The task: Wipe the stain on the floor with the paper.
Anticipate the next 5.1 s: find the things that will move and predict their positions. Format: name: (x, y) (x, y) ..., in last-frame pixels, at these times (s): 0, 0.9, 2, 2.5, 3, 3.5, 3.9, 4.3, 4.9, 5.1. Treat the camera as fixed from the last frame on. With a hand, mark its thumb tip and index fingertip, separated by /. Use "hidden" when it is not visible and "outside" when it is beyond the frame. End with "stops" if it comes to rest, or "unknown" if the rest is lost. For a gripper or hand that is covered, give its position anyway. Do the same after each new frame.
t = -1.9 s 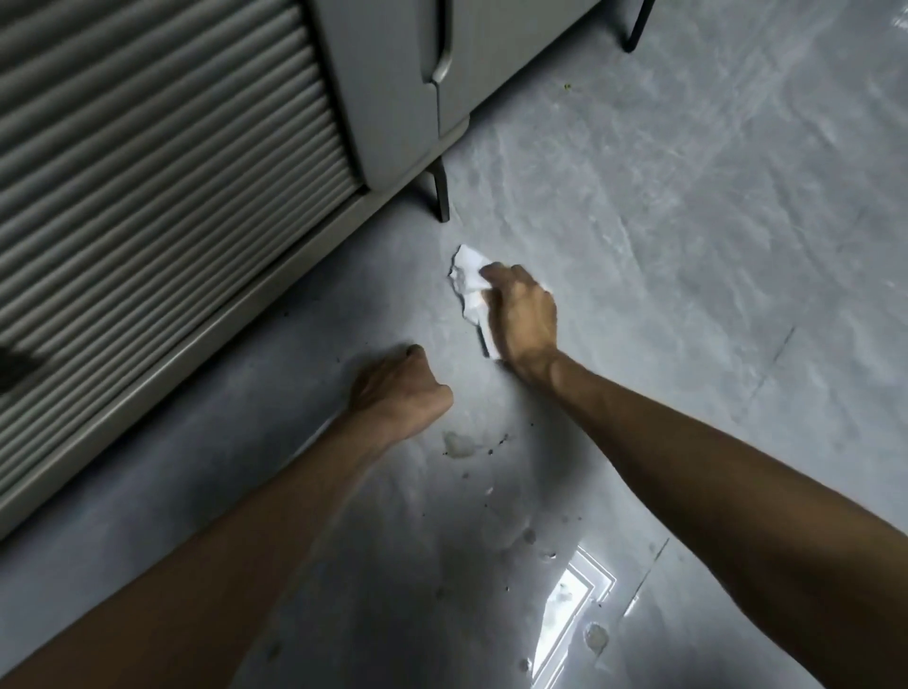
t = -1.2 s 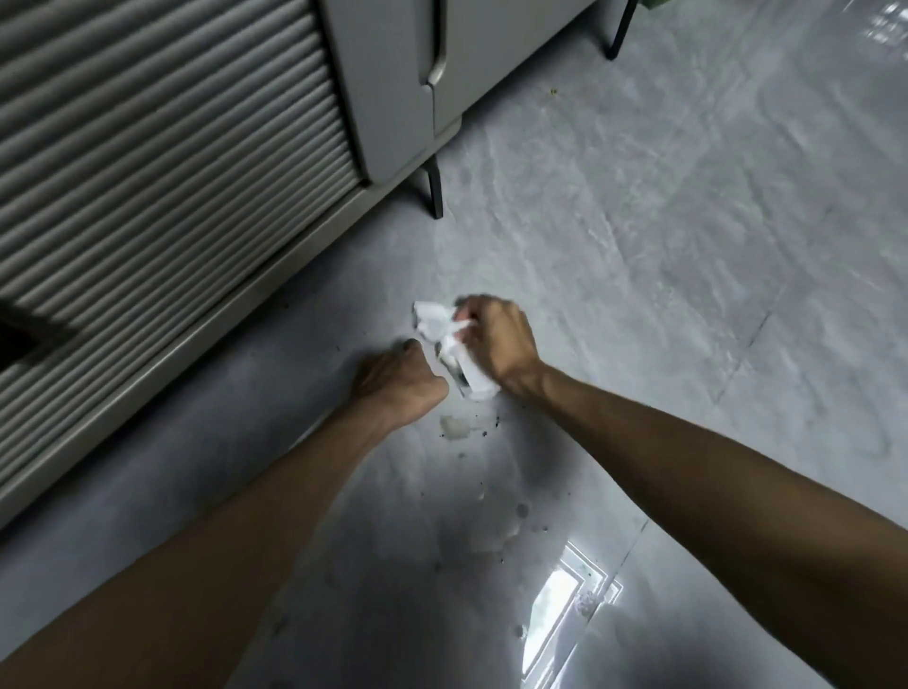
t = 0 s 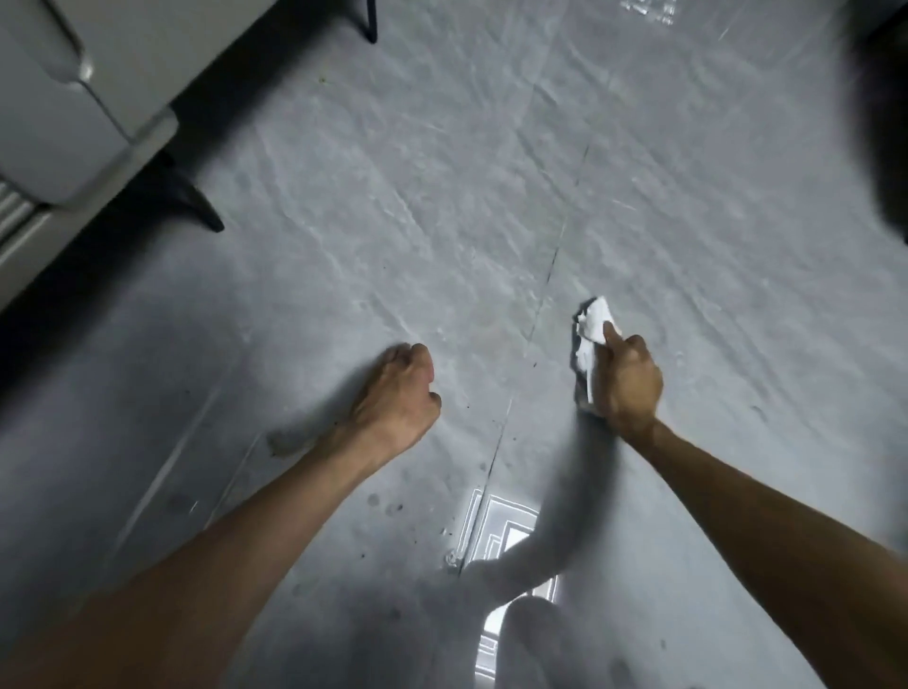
white paper towel: (592, 352) (329, 383) (534, 384) (484, 316) (488, 528) (500, 593) (602, 393) (503, 402) (526, 419) (514, 420)
left hand: (423, 386)/(426, 372) (282, 361)/(281, 346) (407, 445)/(409, 426) (342, 466)/(343, 449) (418, 501)/(426, 488) (459, 580)/(468, 562) (452, 523)/(441, 493) (432, 516)/(427, 489) (441, 519)/(436, 492) (447, 516)/(440, 485)
right hand: (611, 349)/(612, 329) (321, 394)/(298, 381) (541, 391)/(541, 356) (486, 304)/(485, 289) (499, 507)/(477, 496) (516, 588)/(493, 550) (590, 393)/(586, 381) (514, 392)/(506, 376) (536, 400)/(528, 399) (521, 435)/(509, 412)

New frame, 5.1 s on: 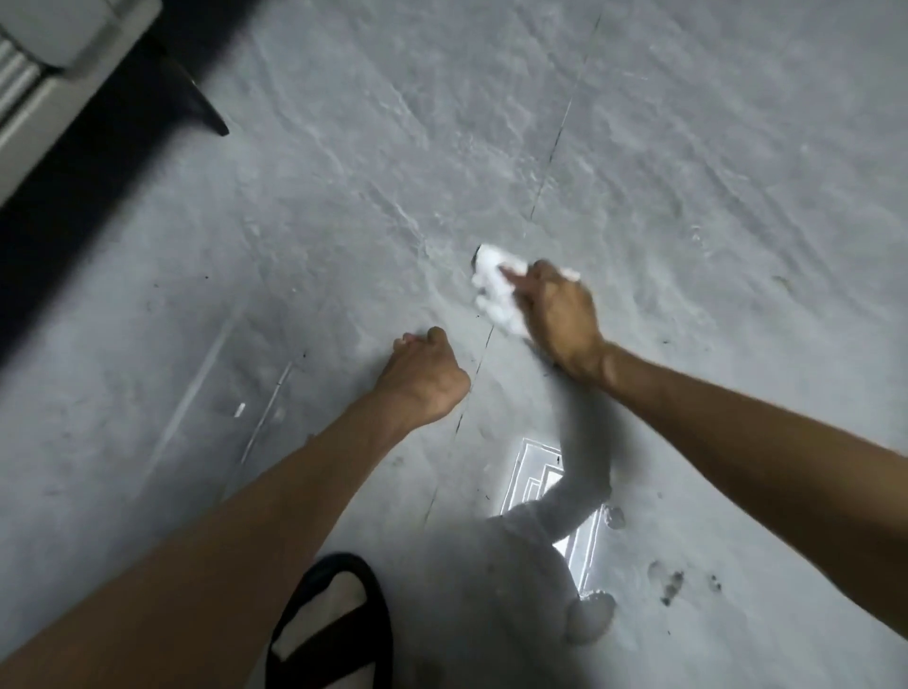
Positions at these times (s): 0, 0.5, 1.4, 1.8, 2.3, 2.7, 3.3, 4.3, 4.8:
white paper towel: (508, 293) (651, 299) (667, 308) (613, 533) (758, 490) (752, 495) (786, 663) (585, 484) (807, 623)
left hand: (439, 374)/(434, 351) (470, 384)/(452, 361) (546, 414)/(542, 381) (552, 480)/(549, 448) (566, 507)/(553, 447) (557, 520)/(553, 458) (560, 608)/(570, 585) (417, 582)/(420, 552) (420, 587)/(427, 551)
right hand: (514, 305)/(504, 288) (664, 277)/(649, 280) (655, 325)/(649, 300) (655, 519)/(619, 491) (766, 498)/(769, 447) (747, 497)/(761, 444) (820, 668)/(820, 614) (597, 491)/(611, 460) (833, 623)/(835, 589)

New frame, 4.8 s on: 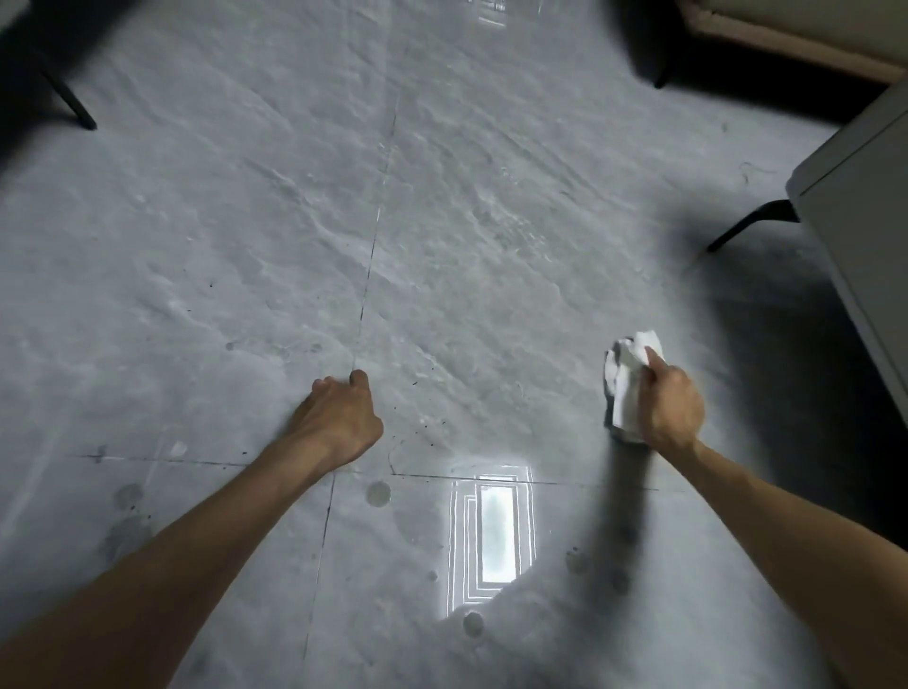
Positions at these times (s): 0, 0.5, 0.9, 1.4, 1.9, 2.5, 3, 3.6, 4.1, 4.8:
white paper towel: (631, 384) (374, 421) (510, 388) (312, 406) (186, 432) (212, 336) (33, 333) (46, 357) (101, 369) (268, 408)
left hand: (354, 411)/(355, 394) (308, 416)/(313, 401) (242, 442)/(241, 433) (147, 440)/(144, 426) (64, 430)/(50, 417) (63, 422)/(62, 406) (53, 433)/(59, 410) (58, 436)/(67, 412) (62, 432)/(61, 410) (187, 423)/(203, 418)
right hand: (641, 372)/(640, 356) (380, 428)/(378, 389) (520, 378)/(527, 354) (337, 380)/(327, 346) (196, 449)/(165, 415) (198, 336)/(184, 323) (53, 335)/(32, 332) (54, 332)/(35, 339) (100, 364)/(67, 351) (257, 394)/(238, 397)

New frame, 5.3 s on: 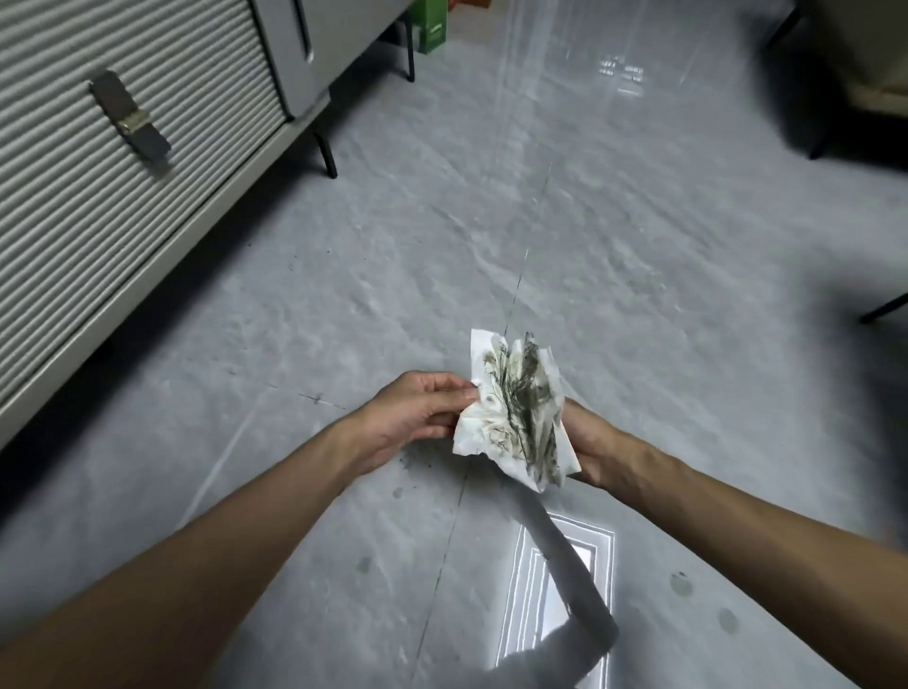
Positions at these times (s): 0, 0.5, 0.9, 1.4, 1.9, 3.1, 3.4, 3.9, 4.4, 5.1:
white paper towel: (515, 411) (504, 410) (505, 404) (506, 416) (510, 446) (857, 600) (844, 600) outside (811, 591) (651, 480)
left hand: (478, 396)/(483, 396) (461, 394)/(462, 393) (451, 398)/(454, 388) (426, 399)/(441, 401) (464, 437)/(474, 400) (635, 474)/(626, 462) (645, 481)/(634, 440) (678, 498)/(659, 474) (656, 486)/(652, 471) (605, 444)/(615, 420)
right hand: (499, 397)/(470, 404) (549, 376)/(516, 386) (556, 397)/(541, 393) (585, 405)/(554, 404) (527, 440)/(521, 432) (828, 591)/(840, 583) (824, 595)/(844, 595) outside (802, 591)/(791, 555) (663, 505)/(652, 462)

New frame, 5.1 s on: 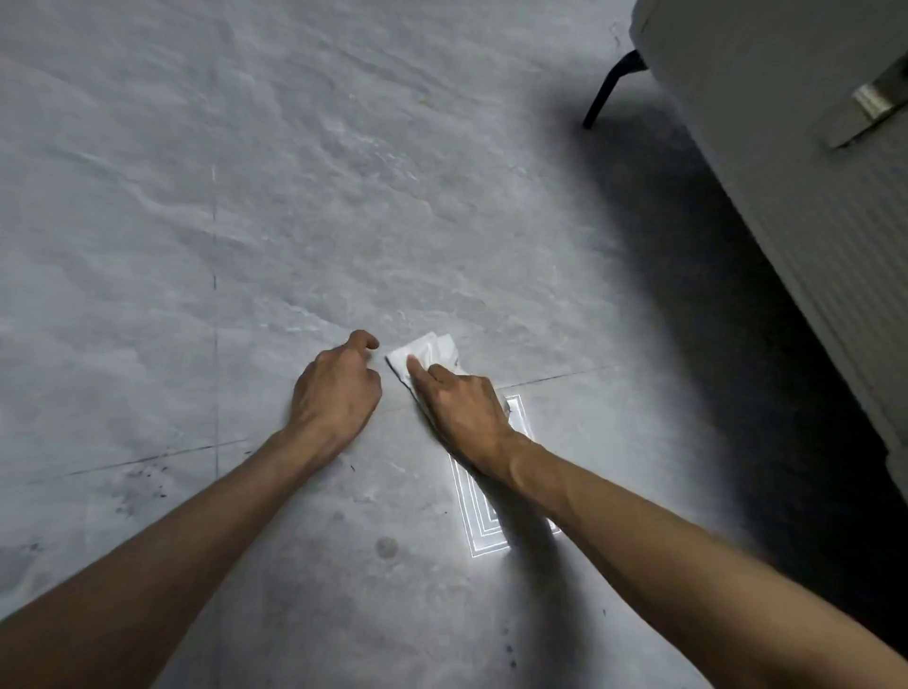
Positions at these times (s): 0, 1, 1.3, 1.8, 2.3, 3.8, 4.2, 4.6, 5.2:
white paper towel: (430, 375) (306, 342) (491, 362) (518, 272) (273, 528) (659, 521) (477, 545) (611, 542) (393, 469)
left hand: (353, 367)/(362, 334) (224, 391)/(215, 367) (274, 390)/(259, 357) (263, 374)/(258, 341) (210, 409)/(216, 368) (391, 450)/(404, 413) (367, 443)/(380, 406) (340, 440)/(349, 404) (271, 436)/(280, 400)
right hand: (448, 394)/(425, 357) (326, 349)/(299, 328) (504, 374)/(472, 349) (506, 274)/(500, 267) (282, 535)/(243, 531) (653, 542)/(639, 484) (452, 615)/(445, 537) (603, 555)/(604, 499) (422, 490)/(403, 445)

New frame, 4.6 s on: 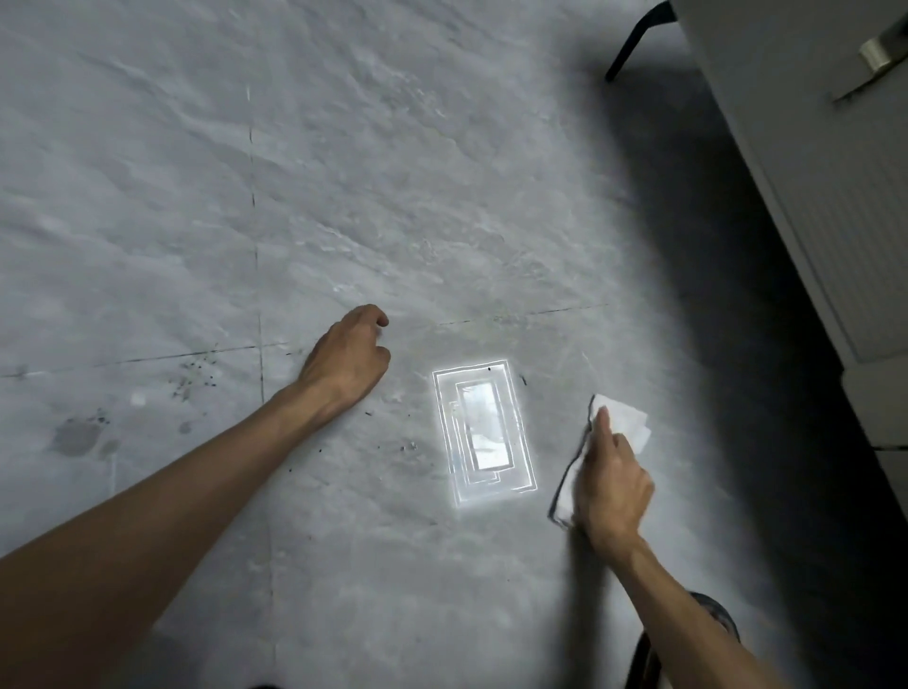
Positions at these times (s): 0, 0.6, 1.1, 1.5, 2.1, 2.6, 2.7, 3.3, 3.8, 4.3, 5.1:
white paper towel: (603, 448) (417, 378) (420, 380) (454, 363) (458, 357) (293, 361) (324, 323) (209, 324) (345, 427) (214, 499) (278, 570)
left hand: (375, 345)/(382, 316) (314, 337)/(320, 308) (235, 359)/(247, 330) (222, 382)/(230, 346) (284, 354)/(296, 325) (3, 479)/outside outside (9, 498)/outside (24, 528)/(5, 511) (33, 611)/(6, 598) (33, 630)/outside
right hand: (596, 458)/(599, 413) (443, 397)/(426, 358) (407, 410)/(403, 366) (450, 384)/(430, 344) (453, 385)/(444, 346) (304, 367)/(281, 332) (323, 334)/(313, 303) (203, 334)/(183, 306) (339, 463)/(315, 416) (191, 467)/(168, 438) (279, 583)/(263, 565)

